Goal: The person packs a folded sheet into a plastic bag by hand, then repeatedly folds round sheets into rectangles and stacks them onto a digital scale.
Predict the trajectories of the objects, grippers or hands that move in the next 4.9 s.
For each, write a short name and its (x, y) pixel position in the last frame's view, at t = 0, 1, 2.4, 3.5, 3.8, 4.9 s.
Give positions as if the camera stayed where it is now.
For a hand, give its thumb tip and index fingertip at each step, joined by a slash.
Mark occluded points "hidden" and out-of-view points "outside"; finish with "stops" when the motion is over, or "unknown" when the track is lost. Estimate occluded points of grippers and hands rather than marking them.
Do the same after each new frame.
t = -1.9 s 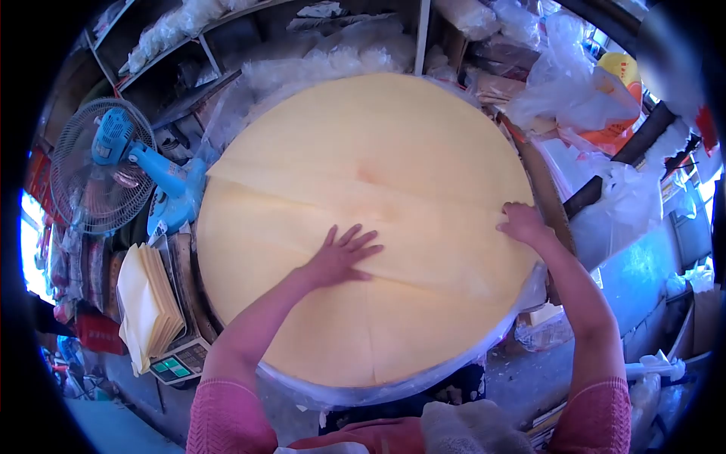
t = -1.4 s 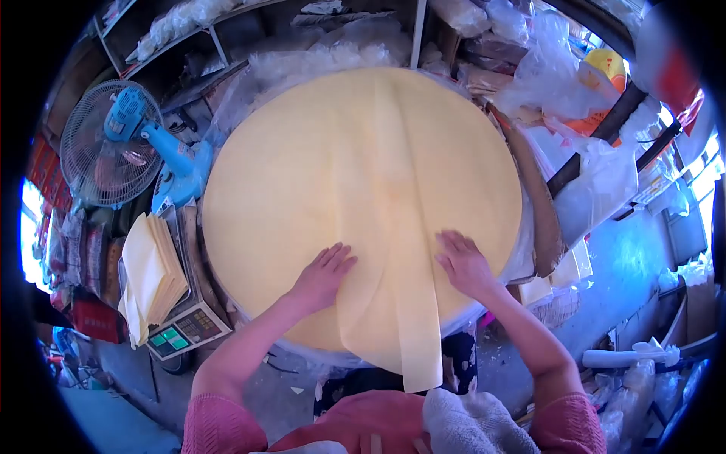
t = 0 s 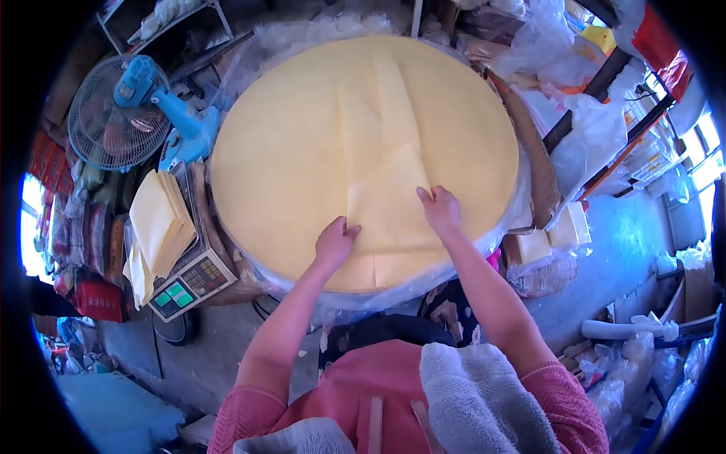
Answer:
pale yellow tofu sheet: (386, 170) (385, 164) (390, 180) (389, 193) (394, 191) (363, 237)
left hand: (358, 227)/(346, 233) (349, 143)/(340, 130) (388, 238)/(381, 196) (351, 223)/(344, 210) (383, 201)/(366, 169) (313, 247)/(306, 207)
right hand: (418, 192)/(430, 194) (421, 120)/(427, 119) (414, 193)/(413, 168) (427, 201)/(440, 202) (422, 193)/(434, 173) (354, 216)/(345, 204)

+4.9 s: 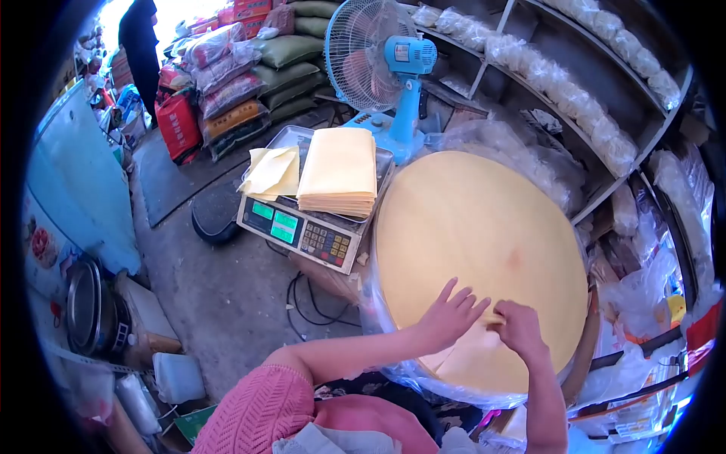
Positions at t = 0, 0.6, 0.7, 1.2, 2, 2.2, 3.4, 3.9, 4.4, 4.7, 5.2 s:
pale yellow tofu sheet: (474, 338) (426, 211) (424, 189) (345, 154) stops
pale yellow tofu sheet: (482, 255) (482, 255) (482, 255) (482, 255) (500, 295) (497, 286) (514, 221) (541, 189) (575, 172) (580, 142) (585, 268)
left hand: (458, 321)/(485, 298) (434, 249)/(415, 208) (388, 202)/(365, 165) (318, 153)/(323, 137) (393, 347)/(412, 342) (404, 334)/(423, 319) (469, 310)/(474, 287) (499, 250)/(494, 227) (502, 228)/(499, 211) (503, 230)/(500, 211) (497, 219)/(496, 208)
right hand: (495, 325)/(498, 314) (443, 280)/(443, 255) (445, 295)/(451, 269) (491, 370)/(499, 355) (432, 348)/(435, 345) (446, 334)/(449, 328) (568, 234)/(571, 235) (599, 186)/(599, 183) (671, 155)/(668, 150) unknown

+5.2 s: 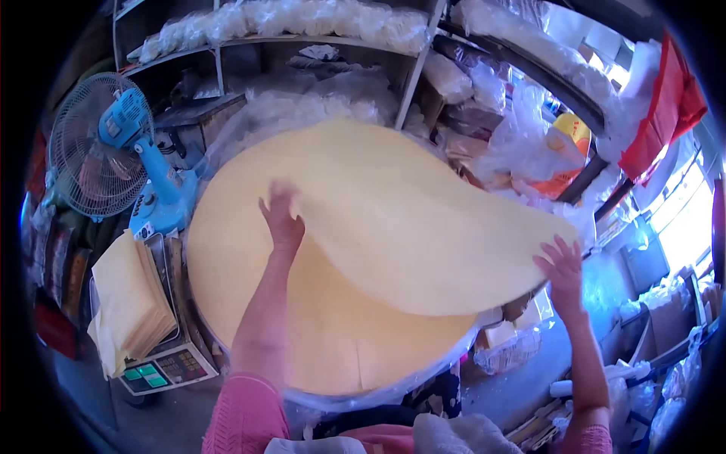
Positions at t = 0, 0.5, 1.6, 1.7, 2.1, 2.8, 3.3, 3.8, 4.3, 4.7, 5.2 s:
pale yellow tofu sheet: (403, 221) (359, 250) (364, 230) (365, 230) (355, 254) (352, 273) (346, 285) (347, 292) (342, 305) (345, 305) (333, 300)
left hand: (293, 206)/(284, 195) (299, 330)/(300, 328) (278, 283)/(274, 260) (260, 280)/(255, 262) (256, 239)/(258, 218) (265, 212)/(261, 205) (242, 224)/(245, 216) (234, 236)/(241, 225) (256, 248)/(264, 240) (311, 279)/(307, 254) (264, 263)/(248, 243)
right hand: (549, 268)/(539, 259) (431, 331)/(426, 322) (436, 308)/(436, 288) (440, 310)/(441, 290) (455, 255)/(451, 233) (472, 256)/(472, 243) (475, 267)/(467, 253) (465, 264)/(455, 237) (454, 305)/(438, 291) (423, 304)/(413, 286) (427, 292)/(421, 274)

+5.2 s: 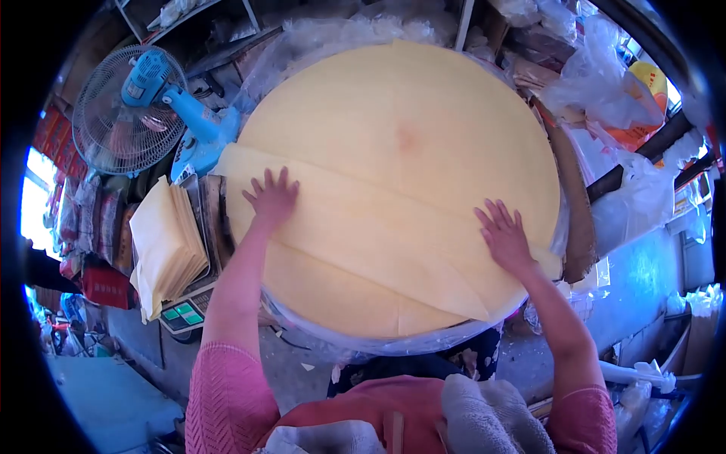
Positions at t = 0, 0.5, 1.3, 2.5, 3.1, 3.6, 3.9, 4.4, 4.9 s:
pale yellow tofu sheet: (380, 233) (414, 202) (431, 205) (431, 194) (430, 193) (432, 195) (429, 191) (426, 175) (427, 222)
left hand: (305, 192)/(288, 172) (367, 226)/(381, 209) (391, 269)/(376, 271) (392, 271)/(377, 271) (391, 272)/(378, 270) (390, 269)/(374, 254) (423, 252)/(414, 219) (394, 147)/(386, 148) (382, 182)/(396, 164)
right hand: (484, 233)/(479, 212) (499, 279)/(501, 278) (471, 265)/(476, 259) (461, 193)/(469, 198) (461, 190)/(469, 191) (442, 216)/(458, 191) (442, 222)/(457, 196) (456, 152)/(461, 147) (477, 164)/(479, 159)

